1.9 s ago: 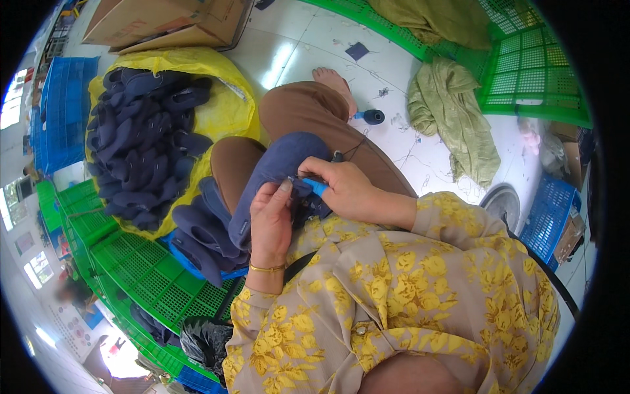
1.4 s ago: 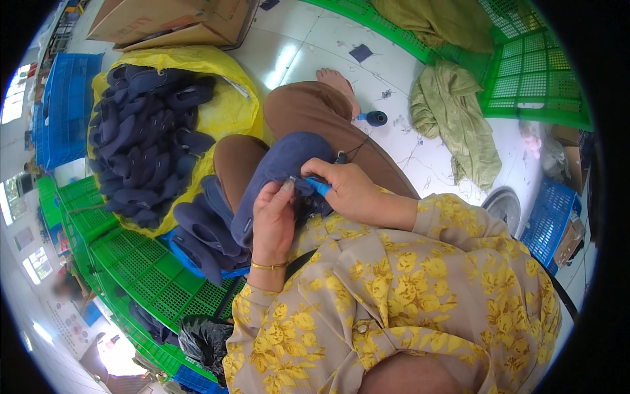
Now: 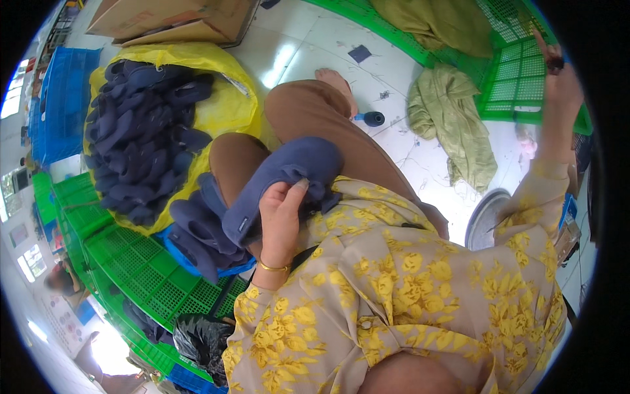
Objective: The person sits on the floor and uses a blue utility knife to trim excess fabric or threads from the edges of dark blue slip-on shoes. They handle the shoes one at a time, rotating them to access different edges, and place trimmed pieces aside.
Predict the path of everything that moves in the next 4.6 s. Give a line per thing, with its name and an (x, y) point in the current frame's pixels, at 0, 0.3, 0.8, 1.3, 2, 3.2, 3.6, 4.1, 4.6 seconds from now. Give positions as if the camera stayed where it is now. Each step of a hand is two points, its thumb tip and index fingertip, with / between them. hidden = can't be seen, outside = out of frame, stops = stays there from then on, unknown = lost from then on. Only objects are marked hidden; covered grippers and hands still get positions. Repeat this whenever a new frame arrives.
dark blue slipper with bow: (278, 179) (278, 177) (278, 176) (277, 177) (269, 182) (268, 180) (268, 181) (263, 184) (258, 196)
black thread snips: (553, 59) (492, 92) (326, 181) (317, 184) (304, 185) (329, 124) (323, 130) (293, 183) (288, 133)
sewing needle with dark thread: (534, 29) (472, 65) (302, 177) hidden hidden (306, 163) hidden hidden hidden
left hand: (298, 182)/(297, 192) (294, 182)/(297, 184) (294, 183)/(294, 188) (297, 182)/(298, 186) (306, 186)/(303, 183) (297, 174)/(302, 177) stops

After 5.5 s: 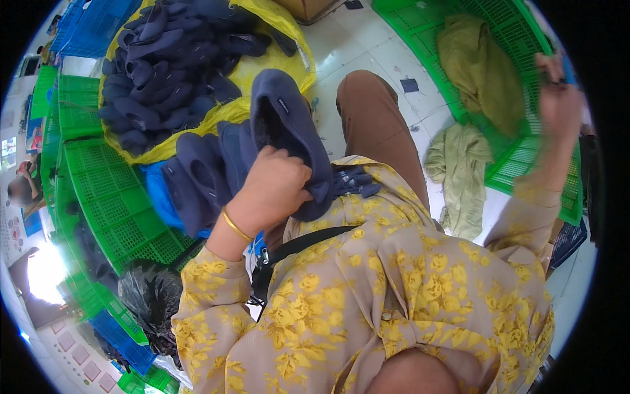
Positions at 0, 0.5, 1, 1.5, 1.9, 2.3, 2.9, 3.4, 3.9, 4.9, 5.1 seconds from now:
black thread snips: (351, 153) (333, 173) (334, 179) (332, 181) (330, 182) (333, 184) (328, 184) (334, 187) (328, 185) (329, 170) (355, 147)
sewing needle with dark thread: hidden (310, 179) (312, 190) (311, 193) (308, 194) (309, 195) (305, 194) (308, 196) (306, 195) hidden hidden
left hand: (306, 196)/(298, 182) (305, 198)/(292, 183) (301, 201)/(295, 192) stops

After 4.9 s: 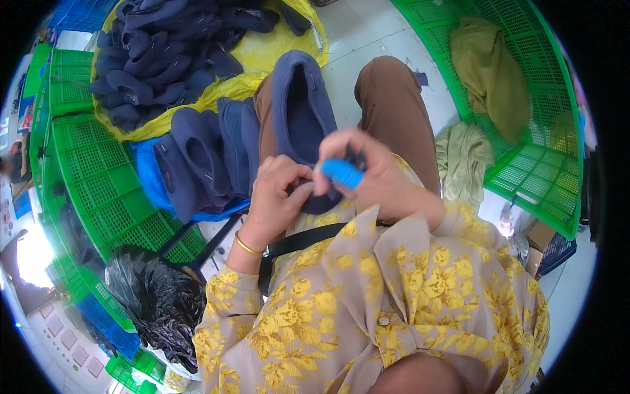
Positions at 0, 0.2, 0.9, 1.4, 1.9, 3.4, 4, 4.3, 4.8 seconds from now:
black thread snips: (354, 160) (381, 137) (348, 175) (334, 174) (326, 177) (338, 186) (383, 127) (352, 172) (486, 28)
sewing needle with dark thread: hidden hidden (324, 178) (318, 175) (307, 176) (324, 179) (347, 142) (322, 171) (442, 52)
right hand: (325, 175)/(325, 168) (355, 150)/(353, 146) (340, 179)/(328, 173) (340, 172)/(324, 170) (329, 172)/(317, 167) (346, 191)/(335, 185) (357, 141)/(352, 141) (342, 177)/(333, 171) (465, 26)/(448, 18)

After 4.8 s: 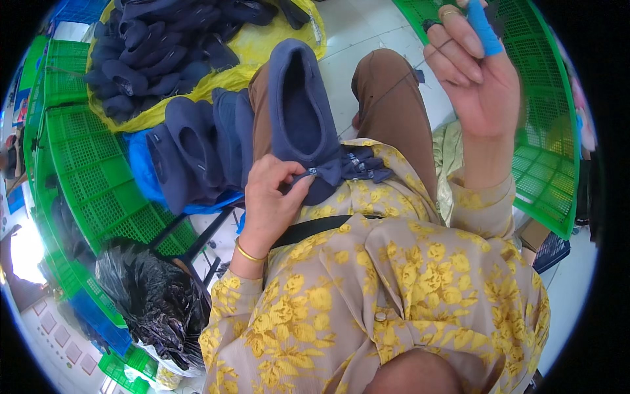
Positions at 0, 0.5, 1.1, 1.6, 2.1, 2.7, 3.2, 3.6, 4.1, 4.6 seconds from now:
black thread snips: (486, 20) (335, 175) (329, 177) (332, 177) (324, 178) (324, 176) (326, 173) (323, 174) (348, 151) (356, 154)
sewing needle with dark thread: (443, 41) (318, 169) hidden hidden hidden (307, 173) (303, 172) (307, 168) (314, 163) (323, 155)
left hand: (305, 180)/(300, 174) (303, 181)/(299, 175) (302, 182)/(298, 176) (305, 185)/(302, 179) (303, 186)/(302, 178) (304, 188)/(303, 176) (305, 189)/(307, 178) (306, 189)/(306, 181) (311, 187)/(309, 179) (290, 161)/(300, 149)
right hand: (466, 18)/(449, 8) (341, 179)/(327, 174) (337, 182)/(331, 178) (334, 183)/(328, 177) (329, 185)/(323, 174) (327, 181)/(322, 169) (323, 182)/(312, 164) (323, 178)/(313, 172) (317, 180)/(304, 175) (334, 163)/(325, 157)

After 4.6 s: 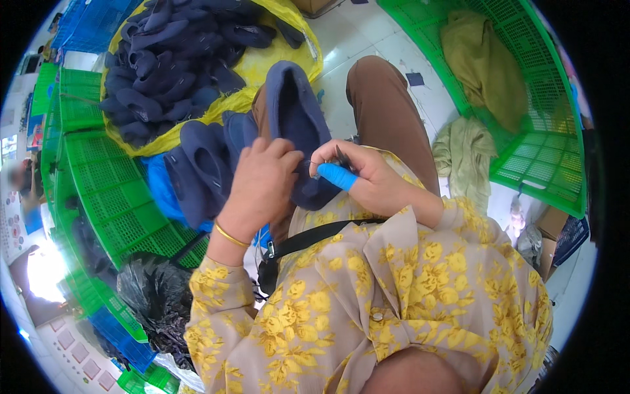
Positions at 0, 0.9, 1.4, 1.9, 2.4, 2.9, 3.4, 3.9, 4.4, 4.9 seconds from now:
dark blue slipper with bow: (299, 133) (316, 145) (319, 143) (333, 146) (339, 144) (341, 148) (345, 149) (353, 146) (345, 151) (345, 152)
black thread snips: (343, 160) (391, 136) (482, 161) (438, 126) (406, 105) (405, 131) (408, 149) (444, 156) (388, 140) (382, 140)
sewing needle with dark thread: (312, 164) (367, 136) hidden hidden hidden hidden hidden hidden (360, 130) (360, 133)
left hand: (291, 173)/(298, 161) (314, 103)/(307, 115) (312, 100)/(313, 104) (337, 105)/(338, 107) (343, 103)/(343, 108) (341, 100)/(338, 108) (341, 109)/(338, 114) (360, 127)/(355, 113) (347, 119)/(347, 117) (348, 120)/(348, 117)
right hand: (323, 170)/(314, 165) (373, 138)/(368, 136) (484, 155)/(480, 146) (428, 129)/(427, 116) (375, 120)/(376, 116) (379, 154)/(386, 146) (385, 163)/(392, 161) (426, 151)/(421, 148) (378, 142)/(372, 140) (374, 143)/(369, 144)

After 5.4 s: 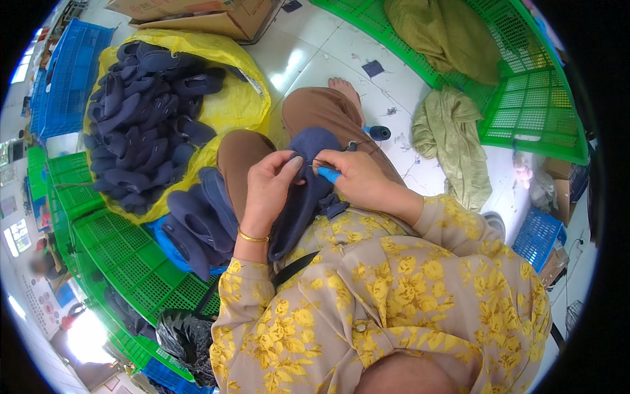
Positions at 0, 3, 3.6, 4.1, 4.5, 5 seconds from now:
dark blue slipper with bow: (301, 191) (316, 184) (304, 192) (311, 184) (313, 180) (315, 177)
black thread snips: (337, 164) hidden (334, 167) (437, 135) (463, 136) (542, 129)
sewing needle with dark thread: (309, 167) (453, 246) (314, 170) (414, 130) (441, 144) hidden
left hand: (298, 159)/(302, 156) (320, 170)/(314, 169) (305, 174)/(308, 175) (290, 176)/(298, 175) (302, 164)/(282, 175) (306, 161)/(290, 167)

